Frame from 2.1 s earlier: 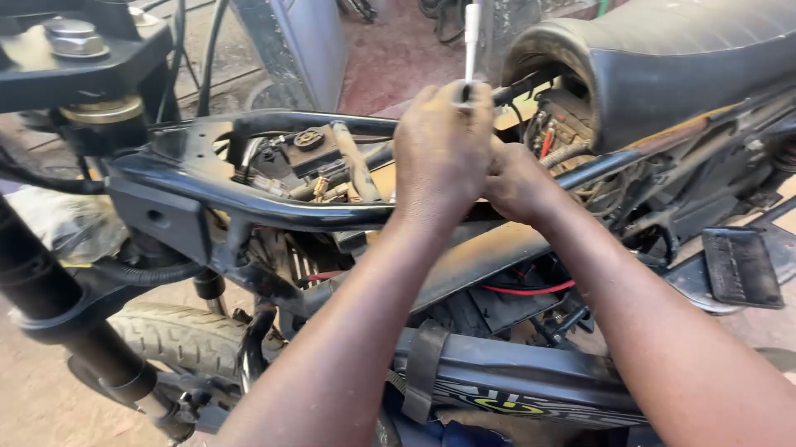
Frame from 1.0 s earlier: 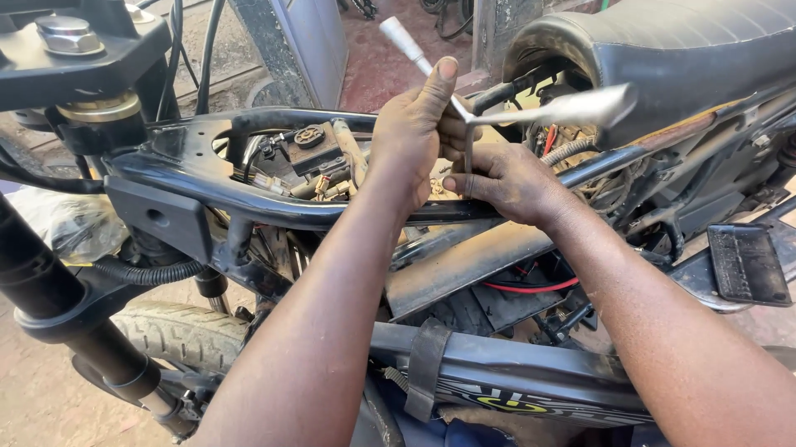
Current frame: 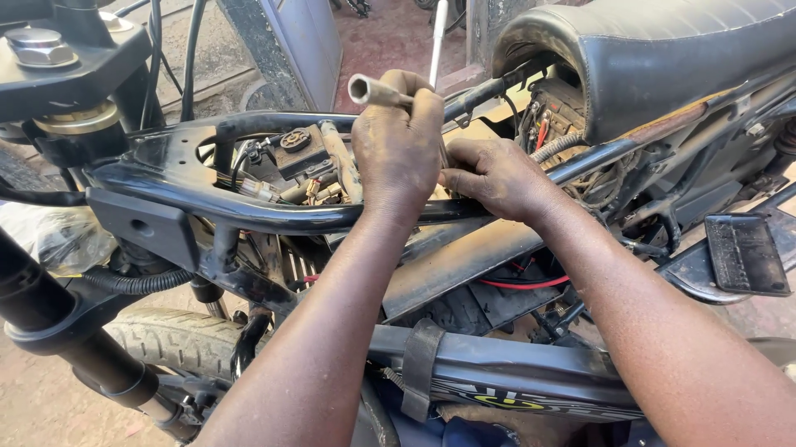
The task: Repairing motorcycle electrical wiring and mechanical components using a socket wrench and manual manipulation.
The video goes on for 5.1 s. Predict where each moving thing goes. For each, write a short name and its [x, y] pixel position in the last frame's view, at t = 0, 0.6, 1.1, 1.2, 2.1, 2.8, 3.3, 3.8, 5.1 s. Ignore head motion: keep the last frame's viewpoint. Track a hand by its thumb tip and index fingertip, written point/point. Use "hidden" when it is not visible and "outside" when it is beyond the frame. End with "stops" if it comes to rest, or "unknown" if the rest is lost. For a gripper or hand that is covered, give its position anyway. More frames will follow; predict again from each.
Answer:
Y-shaped socket wrench: [429, 106] [458, 113] [453, 115] [448, 113] [453, 110] [443, 121] [452, 105] [448, 72] [461, 87]
left hand: [420, 97]/[432, 107] [459, 101]/[473, 117] [453, 110]/[476, 102] [450, 108]/[473, 101] [414, 98]/[420, 54] [411, 76]/[416, 51] [449, 44]/[467, 85] [490, 101]/[476, 102] [511, 64]/[453, 88]
right hand: [437, 176]/[463, 182] [440, 177]/[458, 184] [459, 172]/[453, 151] [519, 87]/[494, 65] outside/[546, 9] [619, 29]/[529, 90] [447, 177]/[459, 184] [461, 173]/[469, 179] [461, 174]/[476, 182]

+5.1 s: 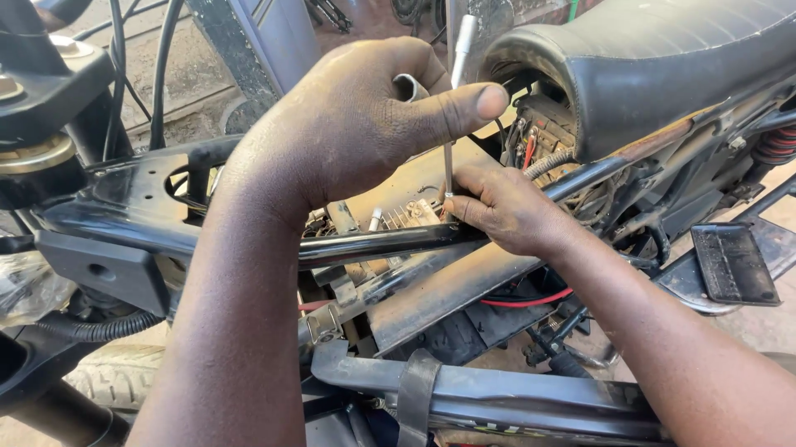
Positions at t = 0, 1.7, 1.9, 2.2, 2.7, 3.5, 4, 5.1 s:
Y-shaped socket wrench: [445, 114] [436, 122] [432, 124] [439, 128] [444, 131] [437, 139] [423, 133] [339, 121]
left hand: [499, 98]/[437, 118] [425, 128]/[438, 152] [420, 134]/[434, 152] [427, 134]/[447, 152] [429, 136]/[443, 156] [423, 123]/[428, 146] [422, 127]/[411, 136] [336, 118]/[353, 122]

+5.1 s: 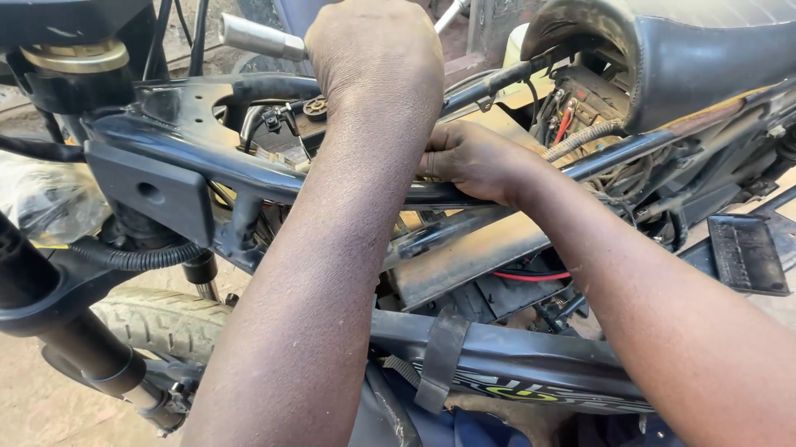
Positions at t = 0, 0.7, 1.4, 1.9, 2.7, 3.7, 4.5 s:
Y-shaped socket wrench: [398, 62] [399, 100] [404, 97] [402, 94] [501, 89] [613, 304] hidden
left hand: [395, 58]/[409, 65] [400, 120]/[406, 109] [386, 82]/[396, 100] [399, 84]/[406, 100] [574, 33]/[563, 47] [528, 265]/[520, 245] [514, 228]/[503, 233]
right hand: [404, 167]/[389, 166] [415, 181]/[405, 186] outside outside/[512, 19] [573, 159]/[560, 113] [615, 306]/[639, 322] [533, 306]/[524, 322]

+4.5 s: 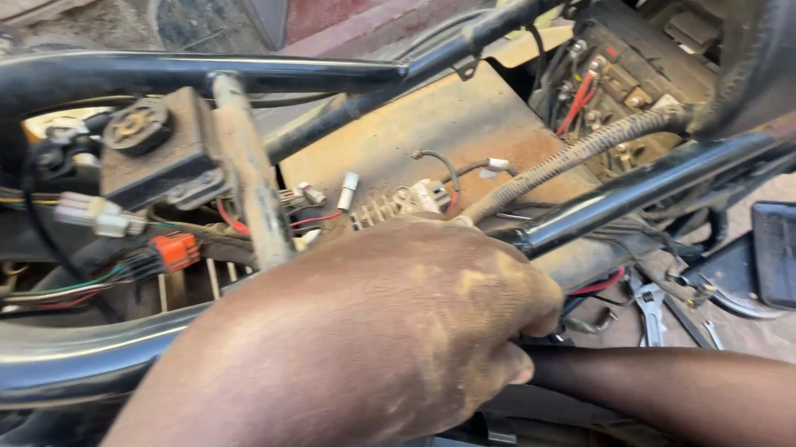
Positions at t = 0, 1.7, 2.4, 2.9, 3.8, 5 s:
black plug with red and black cables: [595, 286] [595, 286] [595, 286] [595, 286] [595, 286] [620, 329]
right hand: [533, 329]/[522, 344] outside [737, 387]/[795, 403] [707, 370]/[733, 379] [671, 404]/[602, 342] [621, 372]/[593, 332]

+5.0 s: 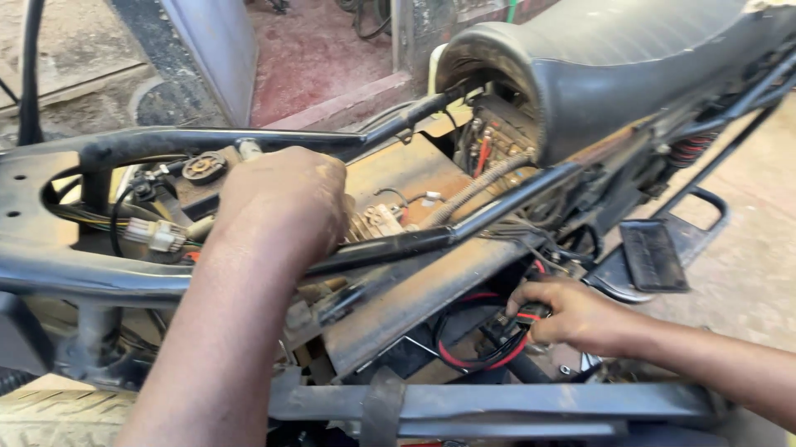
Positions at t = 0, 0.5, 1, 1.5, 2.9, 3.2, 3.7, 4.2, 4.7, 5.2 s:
black plug with red and black cables: [532, 313] [601, 308] [600, 313] [476, 206] [464, 212] [454, 201] [458, 205] [454, 197] [420, 184] [417, 180]
small screwdriver: hidden hidden hidden [542, 230] [537, 300] [547, 318] [656, 234] [527, 295] [522, 287] [522, 285]
left hand: [329, 201]/[321, 211] [345, 201]/[342, 199] [368, 187]/[369, 182] [480, 247]/[505, 173] [460, 252]/[496, 185] [465, 246]/[478, 183] [458, 248]/[484, 179] [477, 223]/[475, 194] [429, 181]/[435, 164] [418, 179]/[434, 156]
right hand: [532, 336]/[512, 315] [595, 278]/[585, 283] [590, 290]/[580, 289] [543, 217]/[537, 220] [562, 313]/[563, 300] [575, 338]/[575, 321] [692, 249]/[656, 213] [543, 290]/[540, 278] [539, 307]/[542, 287] [562, 283]/[526, 274]

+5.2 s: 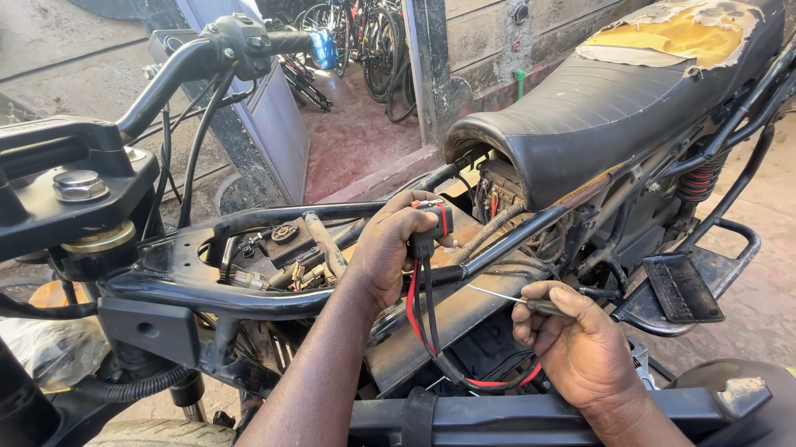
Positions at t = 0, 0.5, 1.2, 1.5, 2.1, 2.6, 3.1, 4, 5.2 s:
black plug with red and black cables: [430, 225] [390, 207] [396, 209] [404, 218] [422, 230] [427, 238] [432, 237] [375, 204] [395, 220]
small screwdriver: [525, 302] [515, 310] [522, 299] [519, 304] [508, 310] [506, 315] [503, 317] [430, 190] [422, 229]
left hand: [428, 222]/[439, 207] [383, 204]/[395, 194] [392, 199]/[396, 198] [400, 201]/[412, 201] [422, 209]/[431, 213] [426, 216]/[447, 218] [434, 214]/[445, 221] [370, 168]/[379, 192] [400, 185]/[406, 198]
right hand: [557, 296]/[528, 293] [530, 320]/[511, 298] [533, 301]/[510, 290] [529, 304]/[507, 298] [520, 318]/[502, 303] [515, 323]/[499, 311] [512, 326]/[499, 313] [431, 182]/[433, 200] [412, 219]/[423, 240]

